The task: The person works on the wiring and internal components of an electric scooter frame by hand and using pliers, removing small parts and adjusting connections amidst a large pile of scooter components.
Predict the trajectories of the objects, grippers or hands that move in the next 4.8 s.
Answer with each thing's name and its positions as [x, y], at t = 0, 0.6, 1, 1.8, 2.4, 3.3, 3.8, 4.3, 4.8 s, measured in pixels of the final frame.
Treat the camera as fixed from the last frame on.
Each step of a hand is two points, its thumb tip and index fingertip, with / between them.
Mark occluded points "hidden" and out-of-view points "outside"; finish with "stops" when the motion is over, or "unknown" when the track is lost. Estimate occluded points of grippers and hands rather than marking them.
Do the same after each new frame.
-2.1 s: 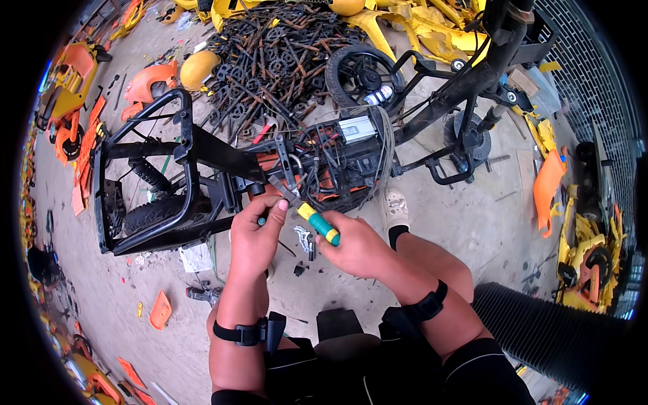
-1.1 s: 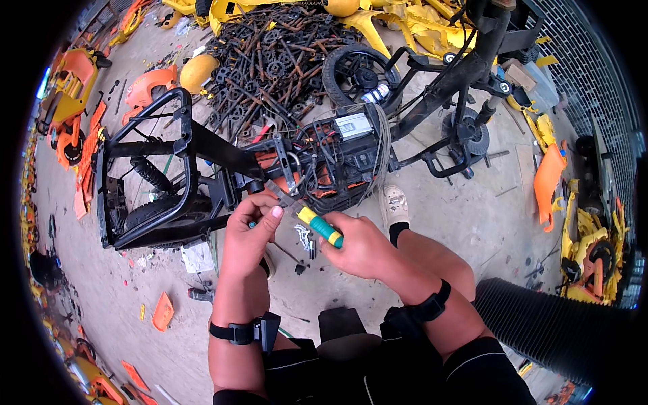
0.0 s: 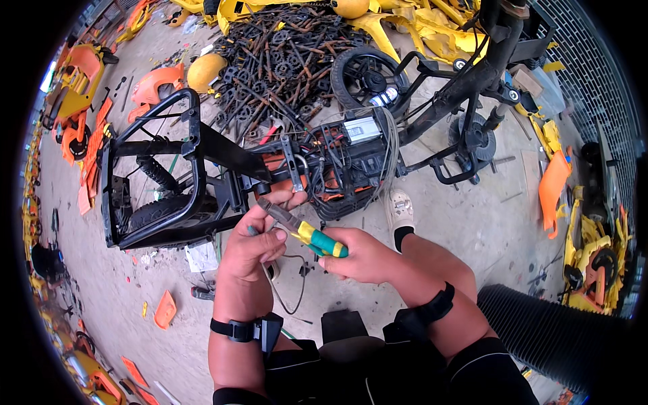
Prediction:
green and yellow handled pliers: [306, 233] [320, 223] [332, 207] [315, 211] [318, 206] [316, 192] [321, 200] [320, 218] [320, 236]
thin cable with teal connector: [271, 279] [274, 270] [278, 261] [277, 261] [275, 262] [287, 235] [293, 243] [280, 275] [260, 281]
left hand: [282, 235]/[285, 193] [272, 205]/[276, 187] [286, 205]/[278, 204] [297, 203]/[293, 199] [298, 196]/[293, 199] [297, 188]/[290, 188] [303, 196]/[294, 195] [301, 215]/[301, 218] [289, 238]/[290, 242]
right hand: [321, 262]/[315, 250] [332, 262]/[308, 247] [335, 243]/[323, 227] [331, 249]/[316, 210] [336, 241]/[316, 202] [322, 229]/[317, 197] [326, 230]/[326, 211] [328, 243]/[327, 220] [333, 262]/[326, 234]

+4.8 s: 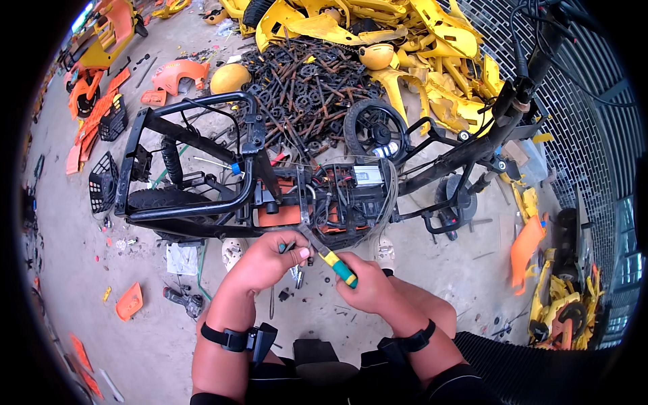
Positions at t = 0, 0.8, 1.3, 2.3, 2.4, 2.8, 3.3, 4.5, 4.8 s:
green and yellow handled pliers: [330, 258] [361, 236] [339, 239] stops
thin cable with teal connector: [273, 289] [297, 259] [301, 267] [303, 265] [303, 264] [304, 265] [303, 267] [315, 263] [312, 266]
left hand: [309, 253]/[308, 258] [316, 241]/[318, 246] [322, 236]/[325, 238] [321, 235]/[322, 227] [321, 237]/[322, 227] [320, 234]/[320, 226] [320, 229]/[320, 232] [318, 227]/[323, 230] [322, 232]/[324, 235]
right hand: [339, 282]/[335, 257] [369, 263]/[353, 248] [350, 275]/[337, 239] [352, 259]/[356, 215] [352, 257]/[355, 215] [353, 258]/[358, 219] [344, 266]/[345, 236] [353, 266]/[348, 237] [352, 267]/[344, 234]

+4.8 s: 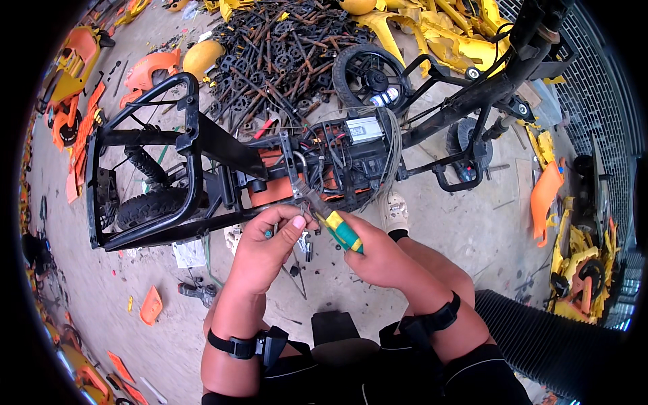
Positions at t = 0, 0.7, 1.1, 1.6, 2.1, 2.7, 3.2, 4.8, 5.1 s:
thin cable with teal connector: [296, 261] [296, 264] [295, 263] [293, 262] [282, 253] [287, 253] [297, 254] [304, 251] [305, 251]
left hand: [302, 218]/[307, 220] [302, 226]/[304, 219] [304, 226]/[307, 221] [301, 226]/[304, 219] [293, 224]/[295, 214] [291, 223]/[289, 215] [299, 219]/[301, 220] [298, 215]/[307, 217] [301, 218]/[310, 218]
right hand: [350, 250]/[336, 210] [362, 234]/[350, 189] [363, 228]/[351, 188] [365, 229]/[348, 189] [360, 231]/[344, 193] [356, 238]/[342, 198] [357, 245]/[343, 199] [359, 248]/[341, 207] [360, 247]/[342, 204]

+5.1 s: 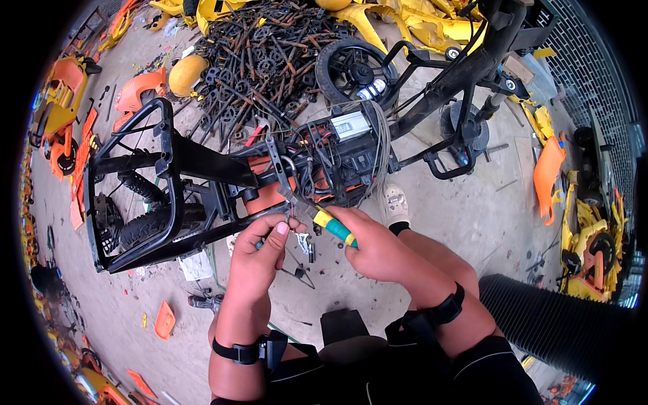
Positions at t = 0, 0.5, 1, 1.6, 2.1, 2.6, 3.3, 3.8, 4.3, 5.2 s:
green and yellow handled pliers: [322, 218] [324, 215] [324, 218] [322, 221] [322, 218] [350, 183] [346, 205] [323, 229] [325, 233] [327, 234]
thin cable with teal connector: [293, 256] [292, 259] [293, 256] [293, 260] [295, 262] [293, 272] [290, 282] [285, 282] [290, 275] [291, 262]
left hand: [285, 224]/[294, 222] [288, 226]/[296, 225] [280, 221]/[290, 221] [284, 222]/[295, 222] [291, 227]/[299, 228] [316, 263]/[319, 264] [298, 235]/[305, 232] [293, 234]/[296, 231] [294, 234]/[298, 229] [301, 232]/[301, 231]
right hand: [351, 246]/[328, 205] [350, 246]/[329, 203] [354, 247]/[329, 207] [351, 245]/[328, 203] [350, 247]/[329, 207] [355, 225]/[354, 181] [361, 244]/[343, 201] [342, 267]/[322, 222] [353, 263]/[327, 212] [344, 262]/[329, 215]

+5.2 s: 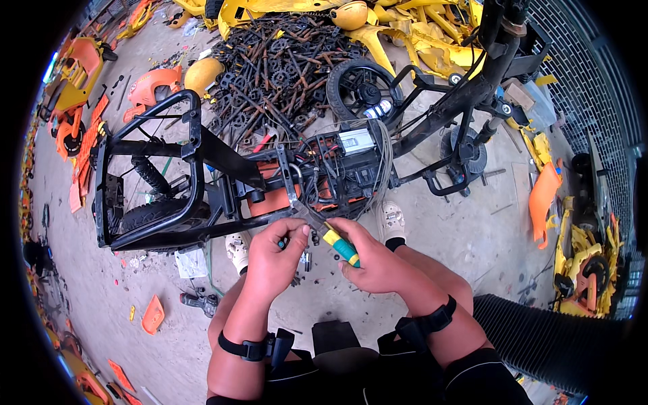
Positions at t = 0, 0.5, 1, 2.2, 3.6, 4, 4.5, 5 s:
green and yellow handled pliers: [330, 236] [329, 241] [331, 245] [328, 262] [328, 261] [333, 260] [330, 244] [330, 244]
thin cable with teal connector: [295, 258] [297, 254] [296, 252] [290, 245] [300, 265] [300, 254] [296, 238] [295, 241]
left hand: [307, 231]/[306, 230] [304, 235]/[303, 236] [304, 241]/[302, 241] [296, 245]/[294, 239] [306, 256]/[303, 253] [308, 256]/[303, 252] [306, 241]/[304, 238] [302, 240]/[299, 235]
right hand: [344, 263]/[333, 218] [328, 267]/[332, 238] [345, 267]/[341, 239] [330, 287]/[321, 275] [344, 290]/[326, 258] [347, 286]/[333, 257] [333, 271]/[330, 252] [330, 263]/[329, 254]

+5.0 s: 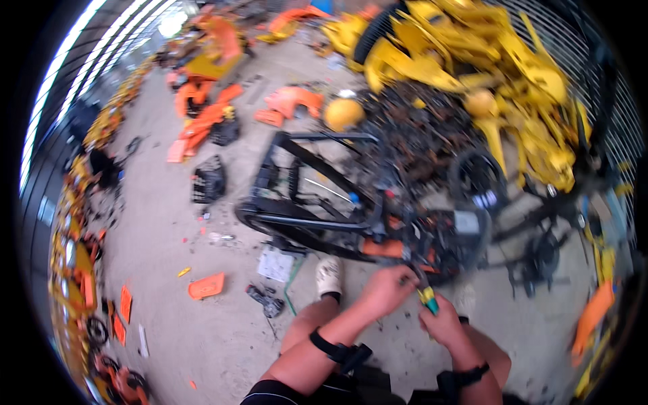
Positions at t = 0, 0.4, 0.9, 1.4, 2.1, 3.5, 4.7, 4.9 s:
green and yellow handled pliers: [426, 295] [425, 301] [417, 302] [417, 305] [405, 311] [405, 312] [398, 316] [400, 317]
thin cable with teal connector: [407, 281] [400, 279] [401, 286] [402, 292] [391, 301] [393, 299] [391, 302] [390, 303]
left hand: [414, 282]/[411, 278] [405, 280]/[405, 276] [410, 285]/[407, 285] [408, 290]/[405, 289] [397, 301]/[391, 302] [394, 295]/[390, 291] [396, 304]/[389, 304] [395, 304]/[388, 302]
right hand: [421, 309]/[422, 302] [421, 315]/[416, 307] [418, 321]/[412, 309] [416, 325]/[413, 307] [405, 327]/[404, 322] [403, 326]/[398, 322] [401, 333]/[397, 327] [402, 333]/[398, 326]

